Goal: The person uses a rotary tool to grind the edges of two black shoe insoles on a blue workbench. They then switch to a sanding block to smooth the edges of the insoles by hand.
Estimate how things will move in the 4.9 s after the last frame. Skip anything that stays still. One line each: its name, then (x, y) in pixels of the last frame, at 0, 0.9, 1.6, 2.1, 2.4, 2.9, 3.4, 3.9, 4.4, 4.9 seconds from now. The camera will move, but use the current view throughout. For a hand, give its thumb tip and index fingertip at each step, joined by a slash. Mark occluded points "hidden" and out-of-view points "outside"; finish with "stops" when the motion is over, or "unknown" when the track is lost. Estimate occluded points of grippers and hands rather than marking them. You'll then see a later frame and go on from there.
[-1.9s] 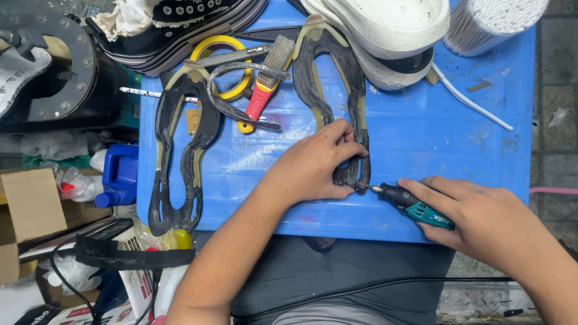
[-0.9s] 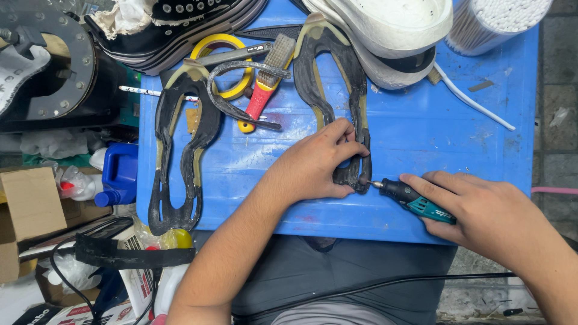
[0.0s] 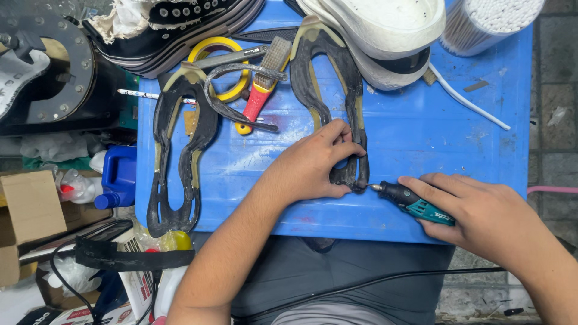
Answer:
teal and black rotary tool: (420, 207) (418, 197) (417, 195) (414, 197) (415, 199) (417, 191) stops
left hand: (345, 193)/(362, 154) (341, 194)/(363, 154) (348, 189)/(367, 145) (347, 188)/(367, 146) (349, 188)/(367, 146) (356, 195)/(368, 144) (352, 185)/(369, 141) (356, 184)/(370, 139) (356, 184)/(375, 125) (355, 184)/(377, 120)
right hand: (427, 228)/(401, 178) (421, 216)/(398, 168) (420, 214)/(401, 169) (419, 218)/(395, 171) (417, 218)/(397, 174) (419, 209)/(399, 164) stops

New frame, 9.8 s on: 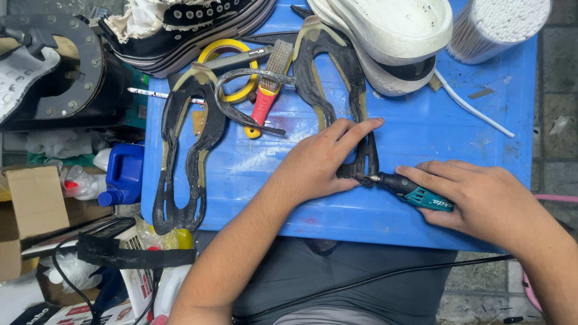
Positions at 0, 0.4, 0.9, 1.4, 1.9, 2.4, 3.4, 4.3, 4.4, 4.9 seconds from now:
teal and black rotary tool: (420, 195) (423, 192) (436, 193) (380, 160) (377, 164) (314, 197) (210, 201) (210, 206) stops
black cut-out shoe insole: (341, 105) (339, 106) (331, 108) (327, 112) stops
left hand: (356, 187)/(380, 118) (356, 189)/(378, 119) (338, 188)/(333, 162) (395, 245)/(354, 181) (387, 241)/(350, 179) (341, 227)/(332, 180) (237, 218)/(216, 192) (234, 223)/(220, 188) stops
right hand: (422, 212)/(399, 168) (419, 212)/(400, 166) (423, 218)/(412, 162) (383, 152)/(369, 111) (386, 157)/(372, 119) (360, 188)/(328, 150) (204, 131)/(192, 102) (207, 136)/(209, 113) (206, 135)/(212, 119) (195, 124)/(198, 119)

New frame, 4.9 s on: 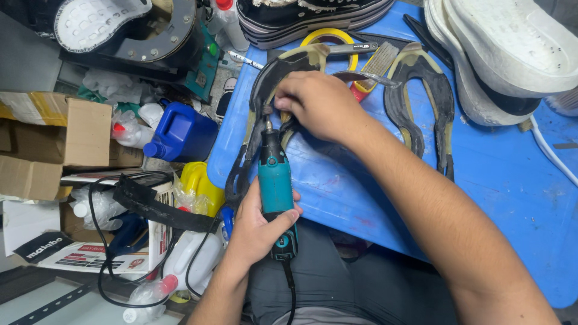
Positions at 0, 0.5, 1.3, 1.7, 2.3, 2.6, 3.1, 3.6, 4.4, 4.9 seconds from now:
teal and black rotary tool: (275, 189) (277, 188) (331, 191) (349, 204) (369, 199) (369, 201) stops
small tan sanding block: hidden (310, 86) (361, 138) stops
grey and red utility knife: (341, 50) (334, 50) (323, 51) (418, 22) (453, 150) (464, 169) (439, 161) (445, 156) (446, 150) (447, 151)
left hand: (296, 210)/(288, 176) (297, 211)/(289, 175) (362, 186)/(346, 149) (385, 170)/(384, 138) (414, 156)/(417, 145) (413, 157)/(416, 146) (410, 157)/(413, 142) (409, 158)/(409, 143) (408, 157)/(407, 139) (408, 156)/(406, 139)
right hand: (279, 104)/(282, 101) (322, 66)/(312, 63) (332, 58)/(324, 39) (413, 47)/(418, 25) (448, 161)/(436, 136) (453, 161)/(442, 141) (443, 171)/(429, 154) (429, 167)/(429, 144) (424, 164)/(423, 134) (424, 163)/(421, 134)

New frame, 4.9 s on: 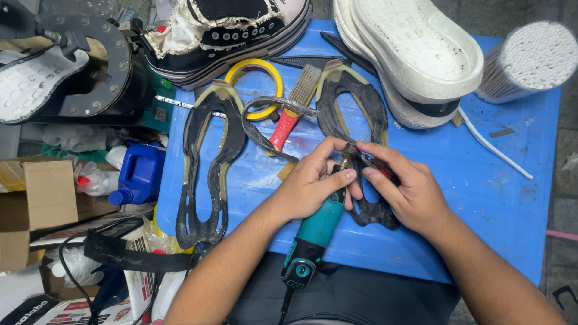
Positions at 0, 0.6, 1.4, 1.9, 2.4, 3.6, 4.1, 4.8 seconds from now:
small tan sanding block: (286, 171) (286, 171) (286, 171) (286, 171) hidden hidden (409, 138) (365, 136)
grey and red utility knife: (380, 167) (376, 166) (380, 167) (379, 163) (400, 160) (487, 173) stops
left hand: (351, 172)/(352, 152) (352, 172)/(354, 153) (351, 172)/(353, 152) (352, 172)/(357, 154) (335, 170)/(348, 150) (325, 160)/(333, 150) (354, 147)/(366, 155) (344, 147)/(355, 162)
right hand: (370, 174)/(363, 146) (372, 169)/(361, 144) (369, 173)/(362, 145) (373, 169)/(364, 144) (404, 172)/(395, 145) (321, 199)/(318, 162) (399, 157)/(403, 129) (364, 154)/(364, 130)

